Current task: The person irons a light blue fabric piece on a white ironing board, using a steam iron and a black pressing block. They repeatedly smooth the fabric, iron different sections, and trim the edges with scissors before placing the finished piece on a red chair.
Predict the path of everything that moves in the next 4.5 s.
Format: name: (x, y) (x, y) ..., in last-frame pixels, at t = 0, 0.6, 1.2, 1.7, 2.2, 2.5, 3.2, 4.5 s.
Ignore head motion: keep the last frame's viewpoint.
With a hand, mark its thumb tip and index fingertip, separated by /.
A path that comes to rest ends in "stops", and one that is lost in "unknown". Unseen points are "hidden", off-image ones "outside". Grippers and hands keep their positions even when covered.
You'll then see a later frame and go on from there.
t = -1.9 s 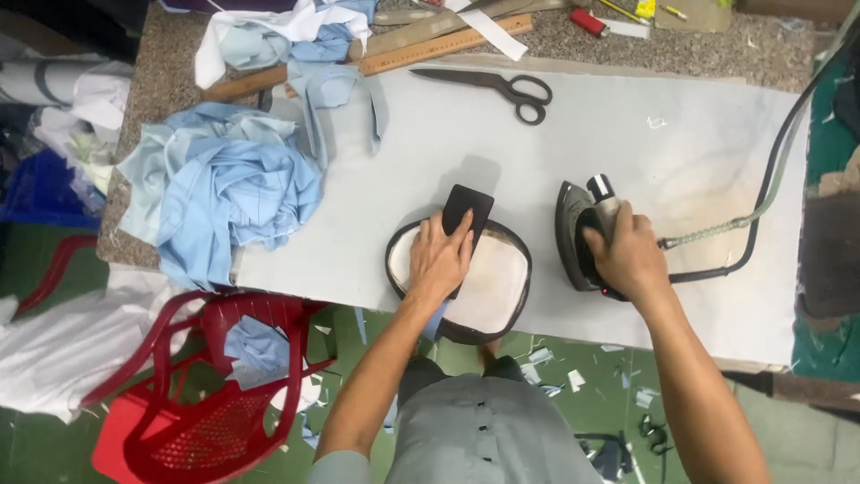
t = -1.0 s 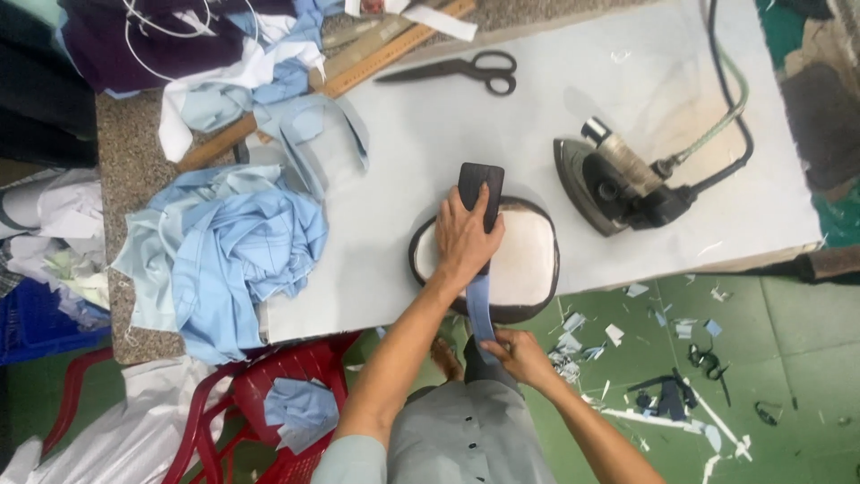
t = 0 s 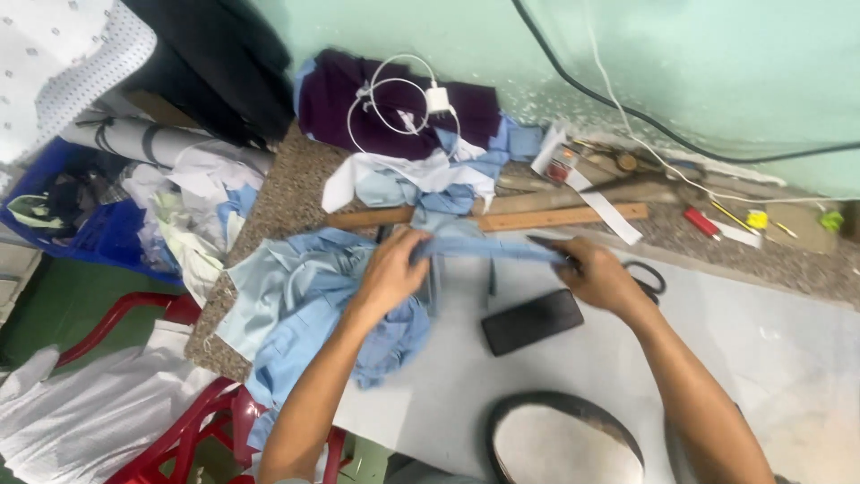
steam iron: (688, 450) (688, 450) hidden hidden hidden hidden hidden (740, 356)
black pressing block: (532, 321) (532, 321) (532, 321) (532, 321) hidden hidden hidden (524, 305)
blue collar strip: (486, 247) (459, 225) (384, 341) outside (253, 474) (255, 450) (273, 436) (273, 436)
stack of curved blue collar strips: (460, 266) (458, 225) (383, 342) outside (249, 477) (252, 452) (273, 442) hidden
left hand: (426, 260)/(432, 237) (454, 253)/(421, 243) (375, 391)/(373, 373) outside outside outside/(281, 483) (311, 470)/(303, 475) (536, 320)/(540, 294)
right hand: (559, 276)/(550, 247) (476, 264)/(497, 252) (440, 361)/(434, 338) outside/(328, 471) (287, 447)/(293, 432) (287, 426)/(288, 417) (321, 430)/(318, 409) (779, 350)/(792, 337)

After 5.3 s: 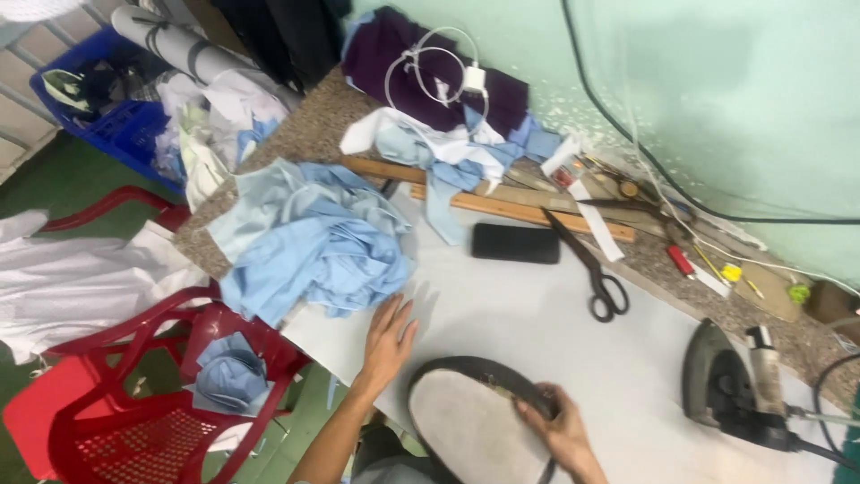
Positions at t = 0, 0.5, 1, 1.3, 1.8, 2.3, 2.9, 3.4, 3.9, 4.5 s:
oval pressing pad with white top: (481, 423) (479, 190) stops
light blue shirt panel: (316, 262) (316, 262) (319, 265) (460, 374) (504, 404) (505, 405) outside (513, 411) (517, 434) (530, 410)
left hand: (414, 322)/(410, 303) (395, 330)/(389, 307) (392, 337)/(391, 327) (394, 343)/(390, 329) (374, 298)/(364, 258) (446, 406)/(454, 361) (413, 344)/(388, 350) (462, 392)/(467, 368) (445, 425)/(444, 390) (483, 320)/(481, 295)
right hand: (519, 405)/(530, 393) (500, 214)/(517, 230) (399, 286)/(402, 285) (624, 416)/(629, 421) (593, 474)/(598, 452) (560, 442)/(558, 437) outside (581, 474)/(615, 460) outside (620, 426)/(650, 413)

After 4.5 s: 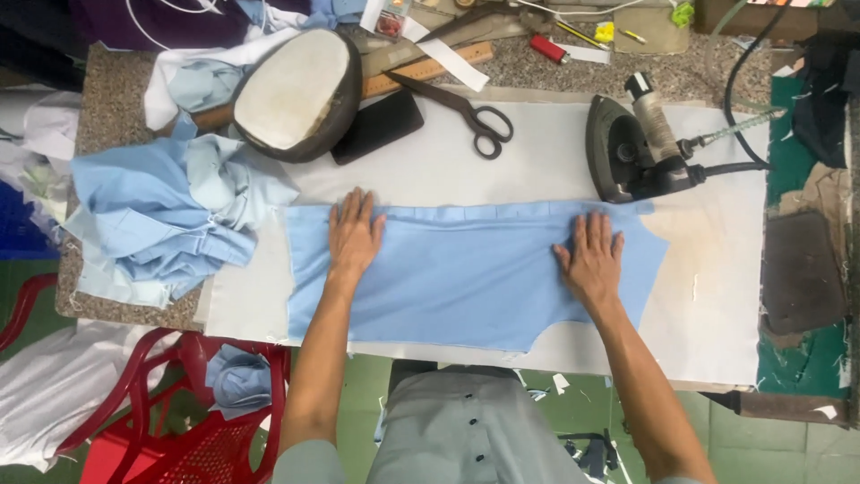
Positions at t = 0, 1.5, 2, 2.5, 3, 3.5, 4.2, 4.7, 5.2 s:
steam iron: (634, 148) (634, 148) (634, 148) (643, 127) (640, 152) (527, 267) (460, 311) (435, 296) (435, 294)
black pressing block: (378, 128) (378, 128) (378, 128) (385, 121) (422, 172) (405, 209) stops
light blue shirt panel: (470, 273) (482, 262) (478, 259) (472, 247) stops
left hand: (383, 216)/(370, 193) (412, 217)/(390, 188) (367, 267)/(348, 242) (396, 142)/(382, 106) (448, 192)/(447, 147) (433, 238)/(425, 209) (338, 294)/(323, 272) (338, 293)/(319, 272) (312, 297)/(276, 290)
right hand: (555, 243)/(580, 217) (561, 245)/(585, 215) (633, 294)/(650, 280) (623, 144)/(630, 124) (641, 124)/(672, 103) (529, 266)/(532, 250) (414, 334)/(420, 297) (383, 322)/(404, 299) (383, 326)/(403, 296)

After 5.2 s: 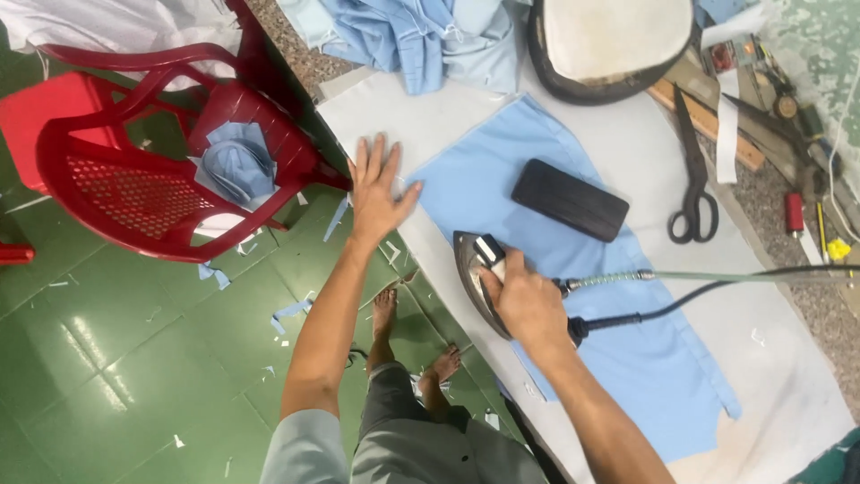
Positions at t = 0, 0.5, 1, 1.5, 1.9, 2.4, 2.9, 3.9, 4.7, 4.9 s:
steam iron: (500, 285) (480, 246) (468, 237) (546, 364) (557, 388) (550, 353) (587, 342) (630, 426) (486, 241) (487, 238)
black pressing block: (570, 200) (570, 200) (570, 200) (570, 200) (572, 206) (511, 229) (512, 205) (567, 358) (568, 366) (568, 366)
left hand: (420, 184)/(400, 146) (418, 184)/(396, 146) (397, 176)/(394, 147) (483, 231)/(483, 185) (544, 230)/(571, 182) (504, 255)/(530, 224) (533, 228)/(549, 187) (588, 368)/(596, 322) (404, 188)/(397, 180) (404, 184)/(393, 184)
right hand: (475, 274)/(506, 268) (445, 227)/(481, 225) (440, 222)/(470, 214) (525, 376)/(544, 354) (543, 399)/(563, 381) (547, 345)/(572, 342) (619, 322)/(627, 347) (664, 420)/(689, 423) (467, 219)/(495, 219) (464, 221)/(494, 221)

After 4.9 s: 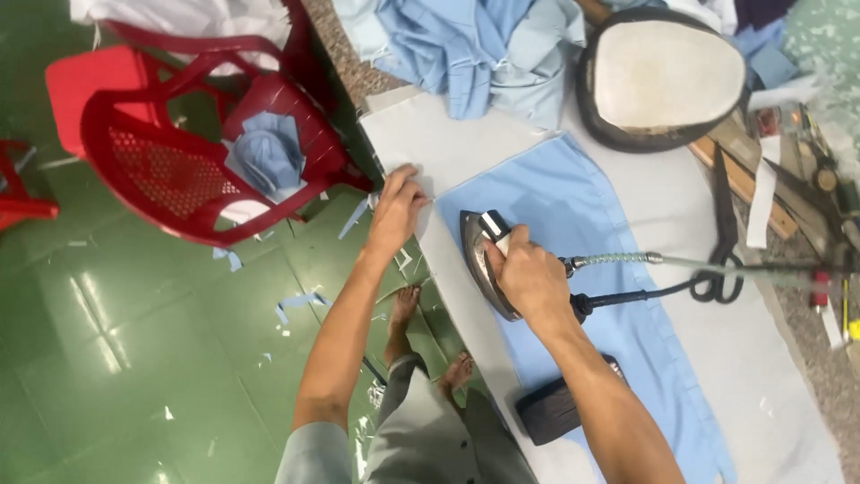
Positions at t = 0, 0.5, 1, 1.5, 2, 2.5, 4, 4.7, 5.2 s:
steam iron: (504, 263) (482, 243) (462, 226) (471, 247) (459, 230) (456, 228) (543, 305) (550, 400) (572, 458)
black pressing block: (570, 401) (570, 401) (570, 401) (552, 376) (522, 331) (515, 335) (447, 184) (479, 266) (499, 319)
left hand: (429, 199)/(418, 197) (428, 198)/(418, 199) (464, 298)/(462, 301) (560, 388)/(568, 399) (526, 354)/(521, 327) (541, 368)/(524, 332) (436, 217)/(478, 185) (463, 284)/(508, 279) (479, 339)/(528, 333)
right hand: (485, 247)/(515, 250) (465, 226)/(495, 226) (444, 206)/(473, 202) (450, 220)/(482, 213) (437, 203)/(468, 210) (437, 202)/(463, 201) (514, 300)/(541, 305) (527, 389)/(552, 383) (552, 450)/(571, 443)

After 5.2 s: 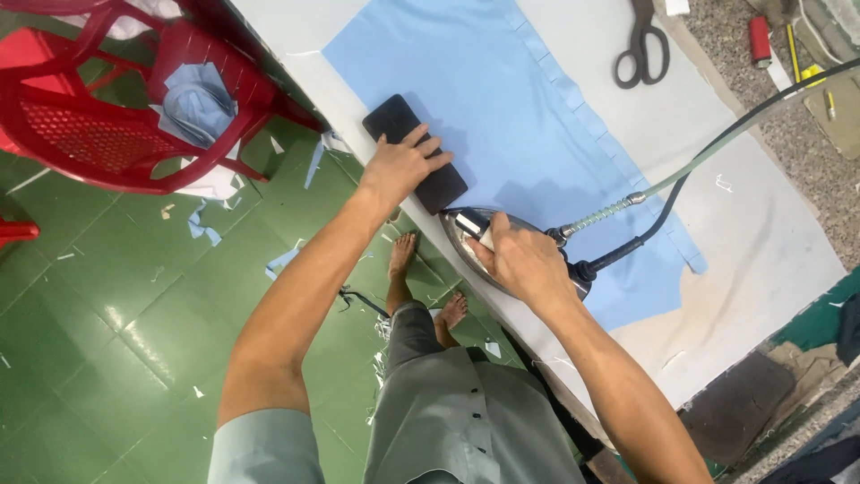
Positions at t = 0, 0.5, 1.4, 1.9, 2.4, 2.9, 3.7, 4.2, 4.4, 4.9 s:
steam iron: (500, 250) (496, 235) outside outside outside outside (595, 234) (589, 210) (548, 177) (499, 217)
black pressing block: (415, 153) (385, 102) (302, 57) (313, 46) (320, 40) (327, 33) (500, 112) (483, 116) (425, 74) (376, 22)
left hand: (400, 179)/(449, 161) (375, 130)/(419, 102) (314, 82)/(318, 46) (327, 74)/(328, 34) (333, 70)/(336, 24) (336, 67)/(342, 23) (487, 144)/(521, 121) (475, 149)/(505, 120) (428, 106)/(447, 68) (383, 54)/(398, 13)
right hand: (474, 245)/(499, 240) (468, 231)/(498, 222) outside (381, 5)/outside outside outside (608, 201)/(617, 231) (570, 184)/(587, 198) (506, 163)/(535, 164) (464, 219)/(489, 211)

